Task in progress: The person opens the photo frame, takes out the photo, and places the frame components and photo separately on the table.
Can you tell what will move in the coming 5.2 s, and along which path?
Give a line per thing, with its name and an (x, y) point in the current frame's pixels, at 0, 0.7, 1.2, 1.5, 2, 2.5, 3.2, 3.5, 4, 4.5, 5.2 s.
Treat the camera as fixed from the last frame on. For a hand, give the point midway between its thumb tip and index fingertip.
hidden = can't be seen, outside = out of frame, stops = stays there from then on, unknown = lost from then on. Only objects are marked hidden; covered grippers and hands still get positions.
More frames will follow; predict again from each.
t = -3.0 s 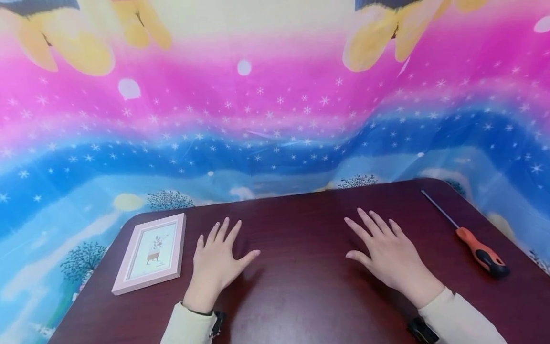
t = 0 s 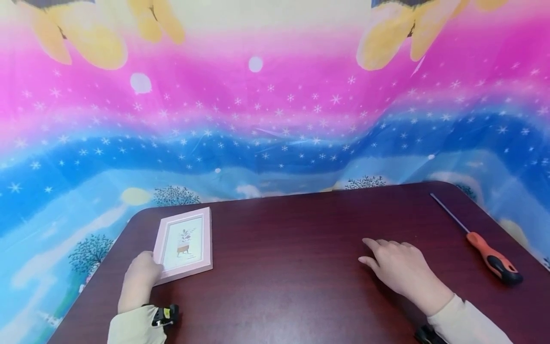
pink photo frame: (183, 245) (197, 240) (209, 236) (219, 234) (233, 231) (247, 229) (267, 226) (278, 225) (291, 222) stops
left hand: (156, 265) (170, 259) (184, 254) (195, 251) (208, 247) (223, 244) (244, 240) (255, 237) (267, 233) (271, 234) (267, 232)

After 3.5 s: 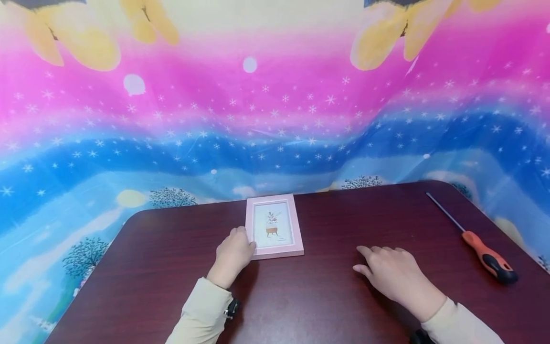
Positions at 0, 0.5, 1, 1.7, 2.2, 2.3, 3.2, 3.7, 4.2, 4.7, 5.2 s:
pink photo frame: (273, 226) (286, 223) (289, 223) (287, 223) (288, 220) (288, 219) (296, 212) (308, 210) (315, 204) (326, 208) (327, 213)
left hand: (251, 239) (263, 234) (267, 235) (263, 232) (261, 221) (262, 220) (281, 207) (303, 208) (313, 209) (326, 221) (337, 229)

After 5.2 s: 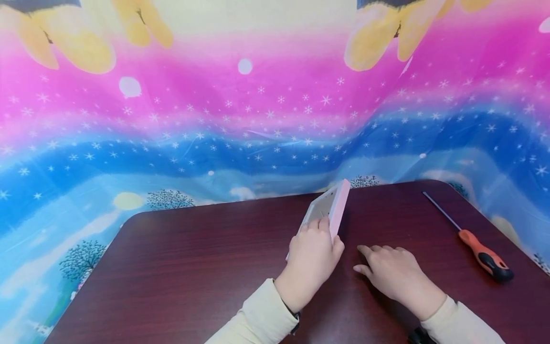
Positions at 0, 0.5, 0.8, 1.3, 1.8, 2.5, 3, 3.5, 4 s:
pink photo frame: (323, 213) (315, 221) (310, 225) (311, 229) (311, 228) (312, 226) (312, 233) stops
left hand: (334, 229) (330, 237) (322, 244) (320, 257) (316, 256) (318, 242) (296, 218) (282, 222) (277, 224)

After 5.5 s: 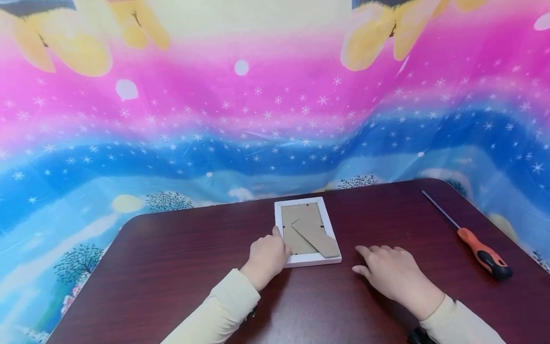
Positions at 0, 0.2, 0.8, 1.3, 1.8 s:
left hand: (282, 238) (284, 238) (286, 240) (292, 240) (294, 242)
right hand: (358, 262) (359, 261) (358, 261) (360, 258) (369, 249)

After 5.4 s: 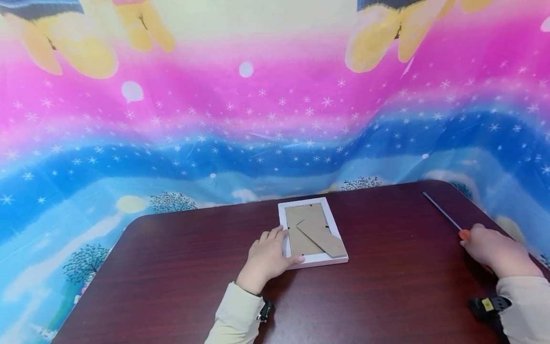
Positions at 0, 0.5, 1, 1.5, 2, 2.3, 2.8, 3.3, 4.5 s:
orange and black screwdriver: hidden hidden (469, 225) (451, 213) (418, 207) (401, 206) (374, 216) (353, 223) (337, 201)

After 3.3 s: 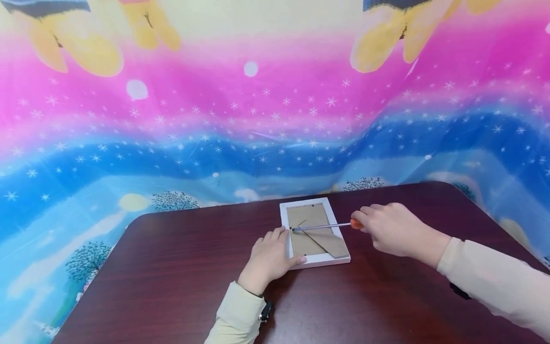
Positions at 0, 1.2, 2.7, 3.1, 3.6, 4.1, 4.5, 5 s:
orange and black screwdriver: (357, 224) (340, 202) (299, 181) (309, 198) (332, 197) (347, 207) (351, 215) (354, 221)
right hand: (366, 225) (352, 203) (299, 202) (318, 197) (343, 200) (356, 211) (357, 217) (358, 224)

